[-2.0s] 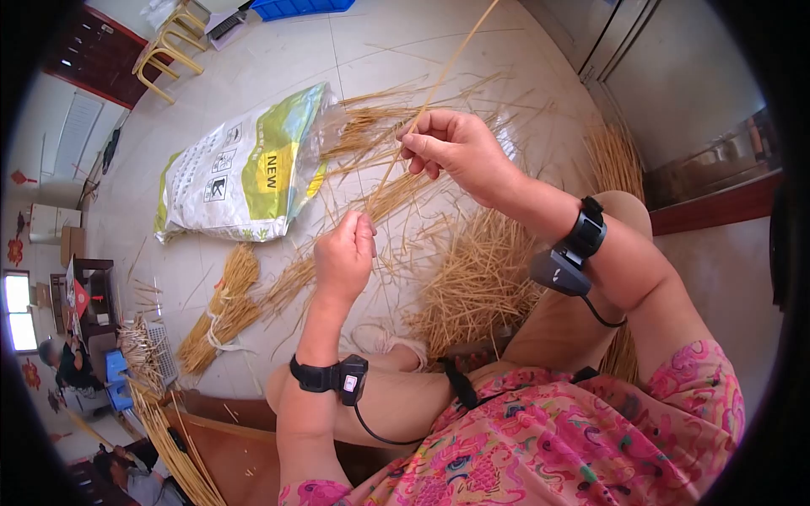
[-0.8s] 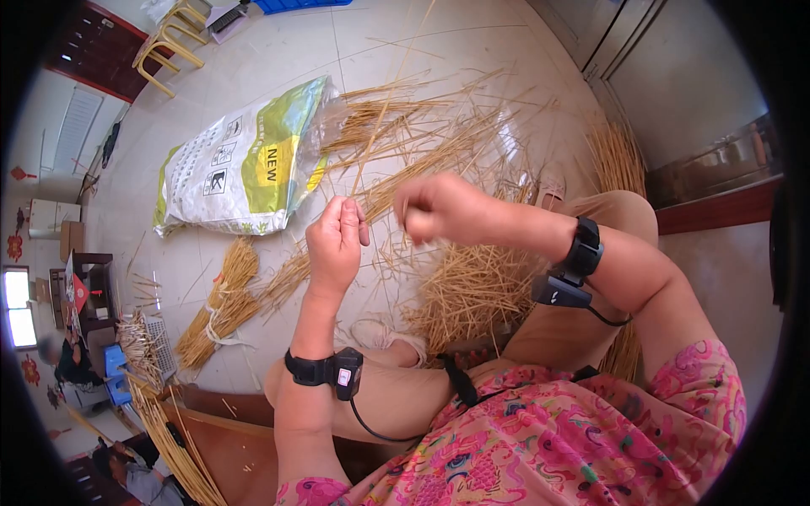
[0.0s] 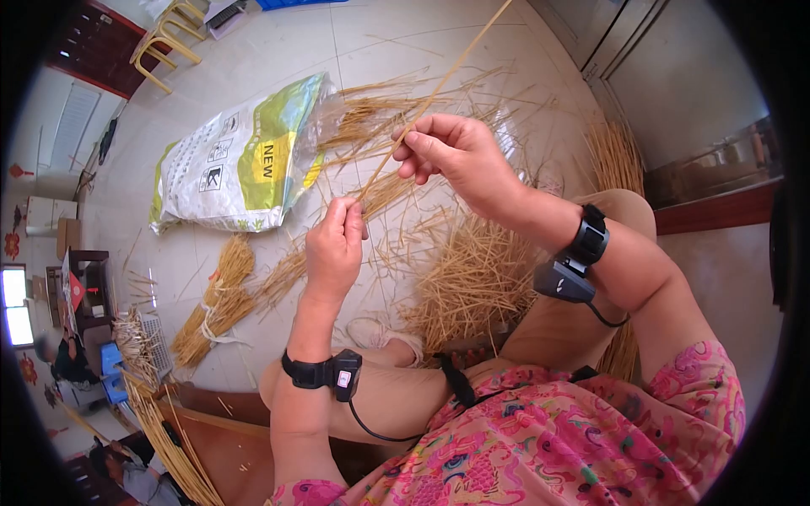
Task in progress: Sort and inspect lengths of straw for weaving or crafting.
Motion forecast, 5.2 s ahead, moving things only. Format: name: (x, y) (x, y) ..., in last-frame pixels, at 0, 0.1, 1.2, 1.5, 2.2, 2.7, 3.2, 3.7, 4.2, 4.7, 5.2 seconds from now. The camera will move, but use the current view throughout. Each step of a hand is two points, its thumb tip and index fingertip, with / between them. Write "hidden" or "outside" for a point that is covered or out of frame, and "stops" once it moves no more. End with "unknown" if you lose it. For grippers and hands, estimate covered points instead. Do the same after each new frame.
long thin straw stalk: (408, 129) (410, 130) (395, 135) (402, 142) (415, 141) (394, 139) (414, 144) (419, 143) (393, 143) (414, 142) (426, 144)
left hand: (359, 207)/(359, 211) (359, 207)/(360, 211) (361, 208)/(368, 221) (372, 213)/(375, 229) (374, 212)/(375, 221) (360, 208)/(366, 223) (372, 209)/(368, 209) (374, 208)/(374, 208) (365, 205)/(366, 210) (377, 208)/(378, 219) (383, 211)/(384, 223)
right hand: (410, 136)/(399, 142) (413, 137)/(402, 141) (395, 204)/(400, 204) (395, 170)/(396, 175) (407, 161)/(405, 172) (402, 237)/(404, 231) (392, 178)/(393, 183) (396, 177)/(395, 183) (401, 244)/(416, 237) (389, 187)/(383, 192) (395, 189)/(389, 193)

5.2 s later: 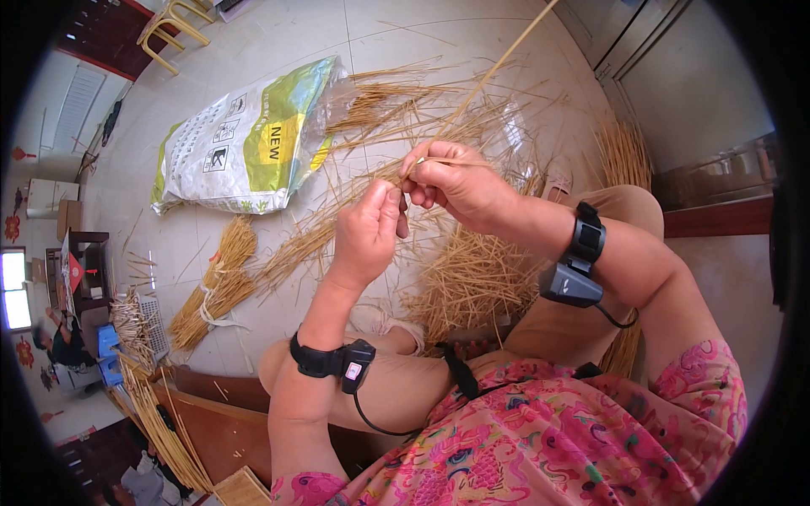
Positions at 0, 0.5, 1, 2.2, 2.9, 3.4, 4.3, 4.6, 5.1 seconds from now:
long thin straw stalk: (447, 125) (451, 124) (430, 121) (508, 151) (432, 125) (433, 128) (429, 133) stops
left hand: (399, 192)/(399, 204) (389, 185)/(389, 198) (391, 184)/(396, 207) (412, 201)/(413, 208) (391, 190)/(389, 188) unknown
right hand: (413, 170)/(406, 173) (428, 258)/(439, 255) (408, 169)/(405, 172) (421, 250)/(438, 250) (405, 174)/(406, 178) (410, 175)/(407, 176) (411, 189)/(415, 195) (403, 178)/(408, 178) (412, 180)/(413, 183)

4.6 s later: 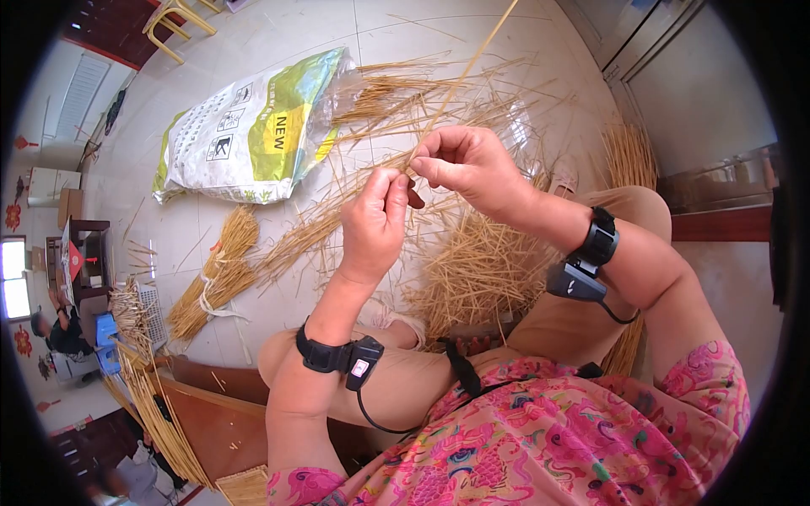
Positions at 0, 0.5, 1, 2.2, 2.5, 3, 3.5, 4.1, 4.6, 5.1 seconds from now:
long thin straw stalk: (434, 123) (439, 122) (438, 122) (434, 122) (431, 133) (303, 138) (288, 153) hidden (731, 261) (702, 233)
left hand: (404, 179)/(406, 184) (415, 183)/(420, 190) (409, 177)/(417, 187) (406, 171)/(411, 181) (407, 169)/(409, 175) (303, 136)/(325, 132) (241, 125)/(261, 104) (322, 140)/(314, 133) (391, 154)/(376, 138) (359, 180)/(350, 164)
right hand: (415, 167)/(420, 167) (424, 170)/(425, 173) (420, 170)/(422, 170) (420, 156)/(429, 162) (416, 159)/(418, 169) (423, 236)/(420, 216) (379, 263)/(387, 270) unknown

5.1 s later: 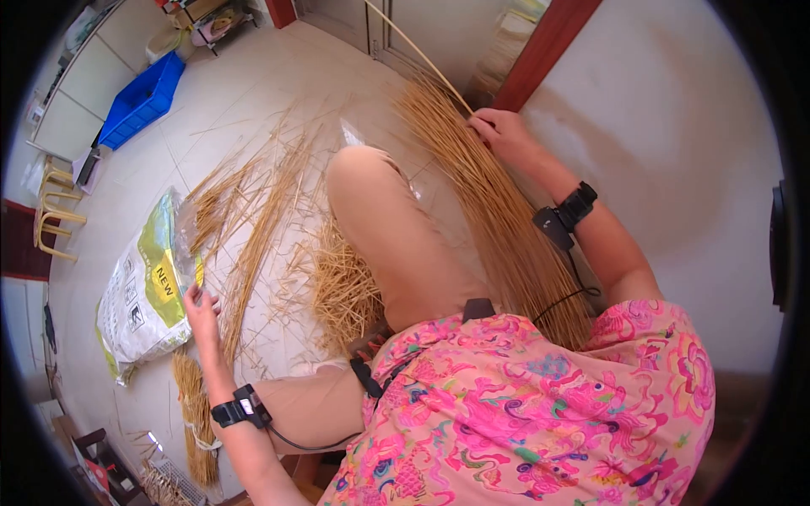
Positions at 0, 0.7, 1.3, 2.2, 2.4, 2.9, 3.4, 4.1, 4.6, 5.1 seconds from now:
long thin straw stalk: (473, 116) (555, 233) (519, 179) (179, 246) (174, 249) (173, 267) (182, 268) outside hidden hidden
left hand: (203, 292)/(195, 284) (215, 298)/(208, 293) (220, 291)/(213, 284) (183, 271)/(193, 263) (182, 274)/(192, 271) (179, 285)/(188, 280) (191, 293)/(201, 288) (200, 283)/(192, 275) (226, 285)/(218, 280) (253, 299)/(246, 294)
right hand: (473, 125)/(473, 128) (563, 240)/(566, 242) (522, 187)/(522, 185) (181, 245)/(182, 252) (177, 253)/(179, 263) (172, 265)/(174, 278) (177, 251)/(179, 261) outside (592, 252)/(593, 251) (567, 243)/(570, 242)

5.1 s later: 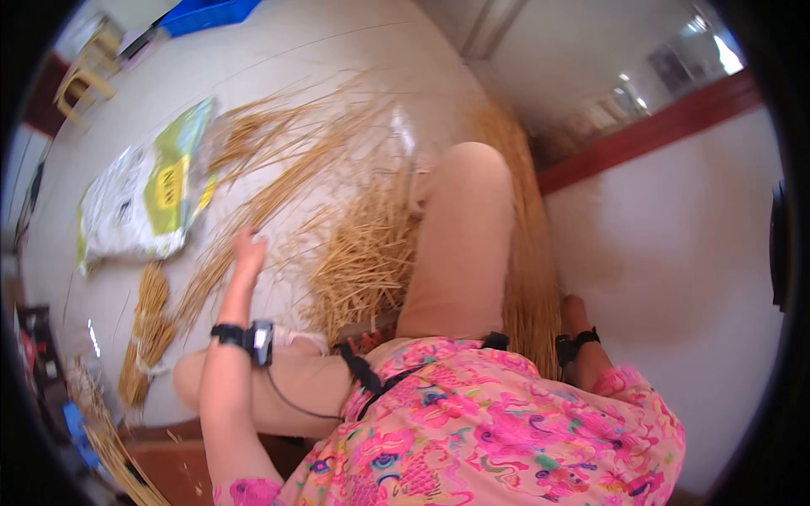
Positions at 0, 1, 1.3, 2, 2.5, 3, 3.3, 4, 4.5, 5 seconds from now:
straw stalk with dry sheath: hidden hidden hidden (295, 179) (291, 169) (293, 139) (298, 145) (267, 107) (275, 100) (247, 113)
left hand: (267, 238)/(260, 230) (248, 261)/(244, 253) (255, 233)/(253, 226) (257, 231)/(258, 228) (221, 229)/(224, 228) (208, 234)/(207, 228) (195, 249)/(195, 242) (225, 210)/(238, 207) (235, 238)/(248, 242) (232, 214)/(253, 216)
right hand: (564, 302)/(566, 302) (282, 180)/(288, 167) (279, 183)/(284, 171) (280, 189)/(287, 176) (287, 170)/(293, 156) (280, 184)/(289, 175) (271, 189)/(281, 190) (222, 193)/(228, 197) (322, 4)/(312, 19) (238, 139)/(239, 154)

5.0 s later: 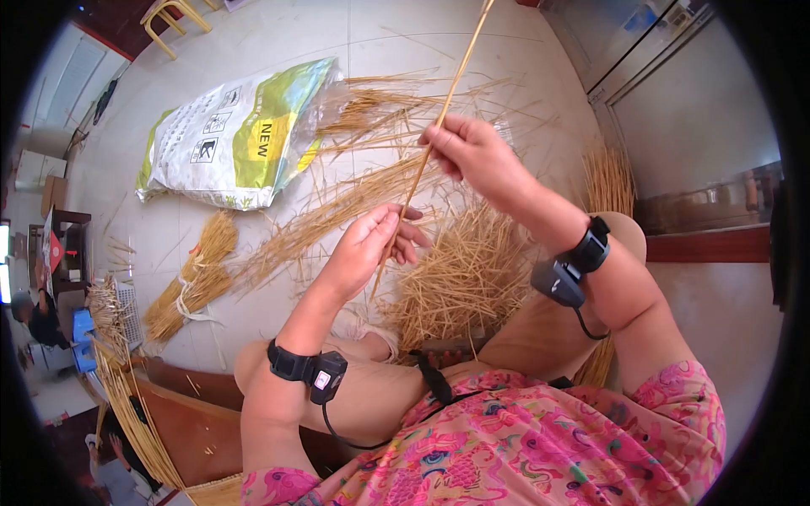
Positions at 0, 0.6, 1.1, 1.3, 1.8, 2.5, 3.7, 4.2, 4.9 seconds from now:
straw stalk with dry sheath: (445, 108) (419, 89) (420, 89) (424, 90) (423, 92) (408, 92) (396, 95) (419, 98) (408, 98)
left hand: (400, 210)/(418, 217) (400, 222)/(412, 225) (392, 214)/(404, 219) (390, 220)/(394, 218) (394, 222)/(399, 215) (399, 225)/(409, 226) (400, 226)/(413, 230) stops
right hand: (429, 132)/(421, 146) (408, 179)/(406, 187) (401, 193)/(396, 202) (398, 197)/(392, 204) (404, 199)/(394, 204) (404, 205)/(395, 210) (406, 210)/(397, 216) stops

